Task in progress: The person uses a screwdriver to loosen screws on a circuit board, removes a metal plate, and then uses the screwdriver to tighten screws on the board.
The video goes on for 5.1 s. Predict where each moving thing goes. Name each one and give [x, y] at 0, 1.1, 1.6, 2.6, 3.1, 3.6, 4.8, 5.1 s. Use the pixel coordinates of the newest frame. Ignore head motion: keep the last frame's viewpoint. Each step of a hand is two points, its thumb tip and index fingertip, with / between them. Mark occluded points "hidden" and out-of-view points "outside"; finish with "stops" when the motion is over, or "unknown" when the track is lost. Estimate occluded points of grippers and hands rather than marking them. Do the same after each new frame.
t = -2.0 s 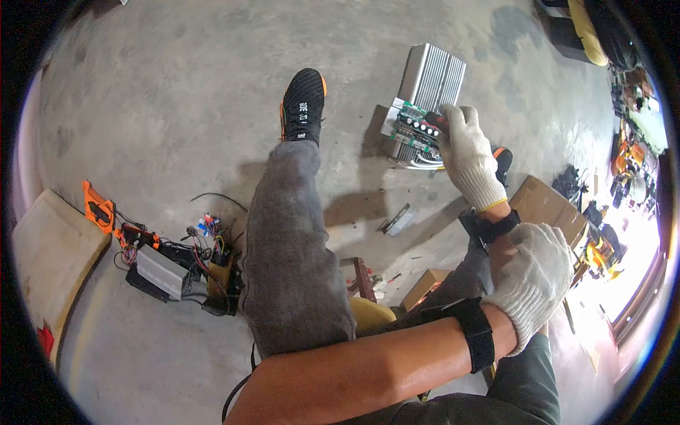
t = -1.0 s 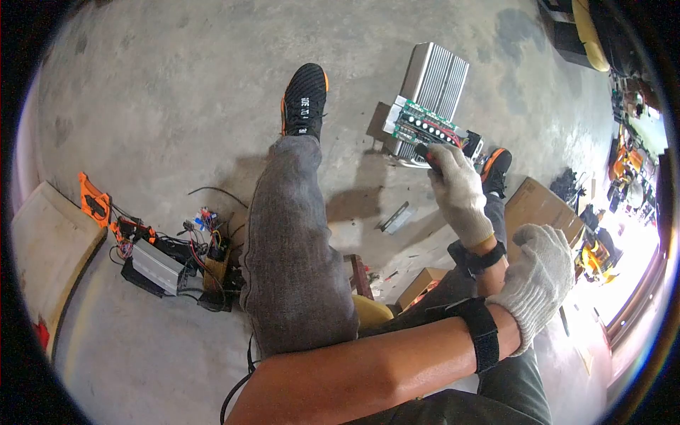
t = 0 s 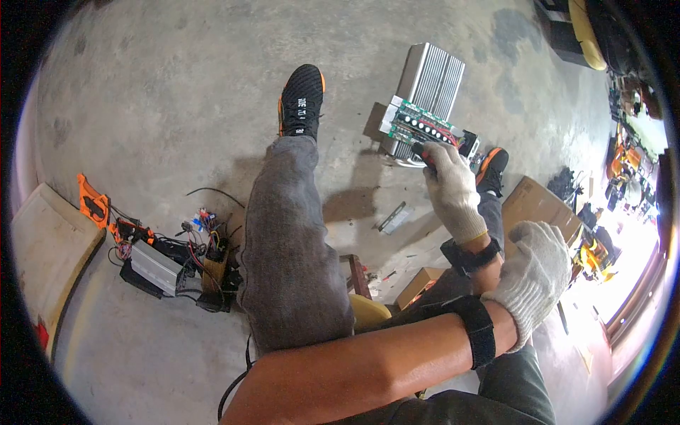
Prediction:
black and red screwdriver: [422, 152] [420, 151] [415, 150] [422, 152] [403, 261] [419, 284] [415, 285] [408, 273]
left hand: [540, 258]/[538, 249] [541, 259]/[539, 244] [540, 260]/[537, 245] [536, 262]/[531, 245] [512, 195]/[504, 176] [403, 285]/[390, 272] [393, 280]/[381, 262] [386, 238]/[369, 223]
right hand: [433, 169]/[428, 146] [433, 169]/[426, 144] [425, 165]/[420, 144] [422, 161]/[434, 149] [413, 264]/[412, 266] [427, 289]/[419, 284] [422, 291]/[420, 281] [415, 279]/[413, 270]

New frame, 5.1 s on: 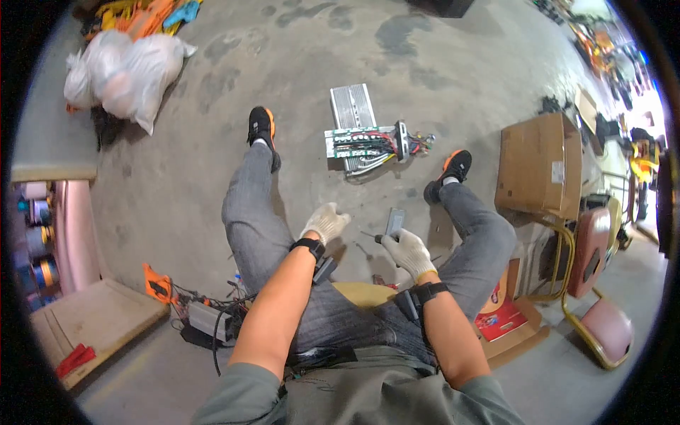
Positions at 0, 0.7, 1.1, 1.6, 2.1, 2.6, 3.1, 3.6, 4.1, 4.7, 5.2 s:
black and red screwdriver: [380, 239] [416, 180] [419, 187] [431, 170] [435, 169] [456, 184] [439, 276] [430, 285] [431, 281] [433, 267] [433, 189]
left hand: [347, 218]/[335, 216] [349, 205]/[340, 206] [369, 202]/[365, 206] [390, 199]/[387, 194] [390, 198]/[388, 198] [387, 155]/[392, 152] [350, 233]/[357, 216] [341, 252]/[348, 236] [340, 256]/[346, 240] [345, 243]/[350, 231] [353, 165]/[360, 161]
right hand: [384, 238]/[391, 239] [421, 182]/[422, 178] [423, 194]/[425, 186] [442, 182]/[439, 165] [450, 180]/[444, 164] [473, 201]/[468, 182] [461, 299]/[458, 270] [454, 306]/[448, 280] [455, 300]/[452, 277] [457, 291]/[456, 260] [457, 211]/[457, 185]

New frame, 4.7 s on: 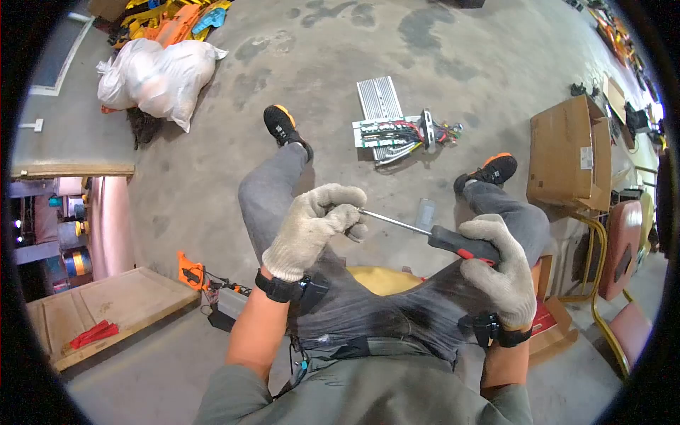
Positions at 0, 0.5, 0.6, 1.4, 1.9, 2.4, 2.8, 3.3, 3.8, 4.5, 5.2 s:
black and red screwdriver: [443, 238] [444, 160] [456, 126] [444, 126] [438, 124] [433, 124] [424, 126] [415, 127] [414, 127] [414, 125] hidden
left hand: [354, 210]/[360, 200] [363, 138]/[373, 136] [375, 130]/[384, 129] [400, 140]/[406, 149] [401, 142]/[408, 150] [403, 144]/[407, 149] stops
right hand: [469, 265]/[468, 231] [468, 180]/[468, 156] [474, 145]/[473, 127] [458, 135]/[457, 122] [450, 132]/[449, 120] [445, 132]/[444, 119] [433, 132]/[432, 120] [422, 133]/[422, 122] stops

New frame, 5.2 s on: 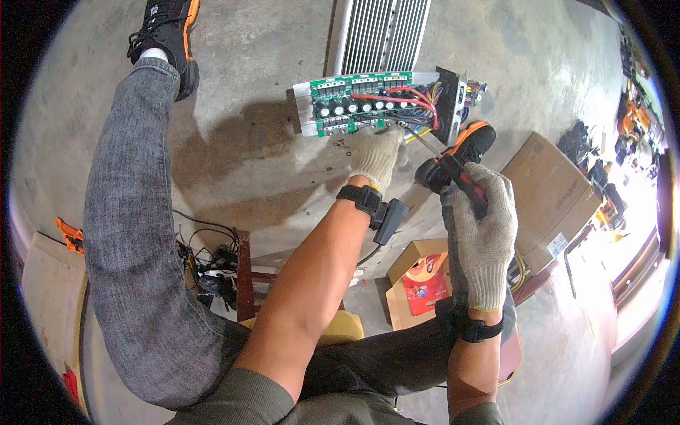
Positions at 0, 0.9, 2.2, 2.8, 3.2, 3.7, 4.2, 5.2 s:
green circuit board with wires: [376, 104] [381, 104] [386, 102] stops

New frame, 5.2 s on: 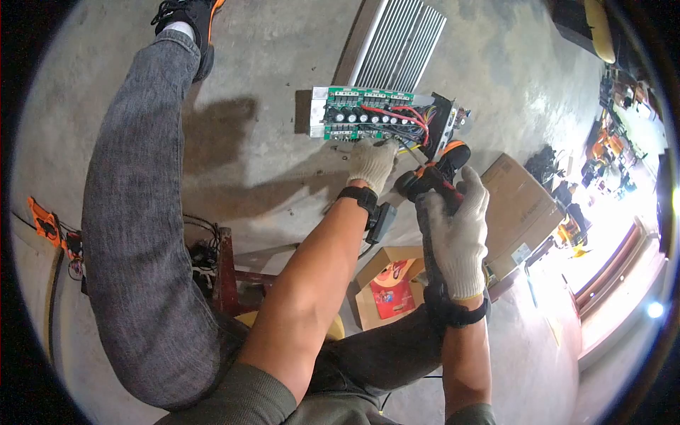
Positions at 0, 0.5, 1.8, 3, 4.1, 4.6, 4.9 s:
black and red screwdriver: [435, 177] [431, 174] [430, 175] [395, 254] [371, 232] [411, 361] [407, 379]
left hand: [394, 143]/[394, 150] [394, 142]/[396, 149] [394, 142]/[396, 149] [459, 350]/[457, 315] [370, 299]/[370, 274] [357, 311]/[368, 273] [366, 342]/[387, 316]
right hand: [446, 195]/[465, 172] [439, 198]/[464, 171] [441, 187]/[460, 171] [397, 265]/[397, 250] [373, 245]/[376, 229] [414, 373]/[418, 352] [410, 392]/[415, 370]

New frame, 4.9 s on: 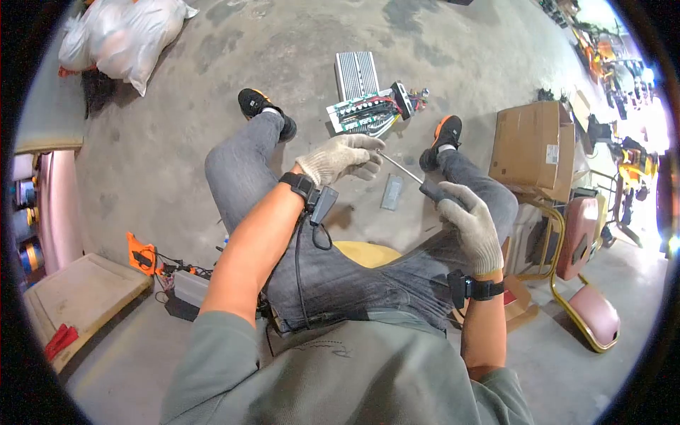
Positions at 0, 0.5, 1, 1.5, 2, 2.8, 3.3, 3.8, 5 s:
right hand: [445, 205]/[440, 190] [446, 207]/[442, 191] [446, 211]/[444, 193] [445, 211]/[443, 192] [449, 207]/[450, 188] [450, 203]/[456, 182] [451, 203]/[459, 178] stops

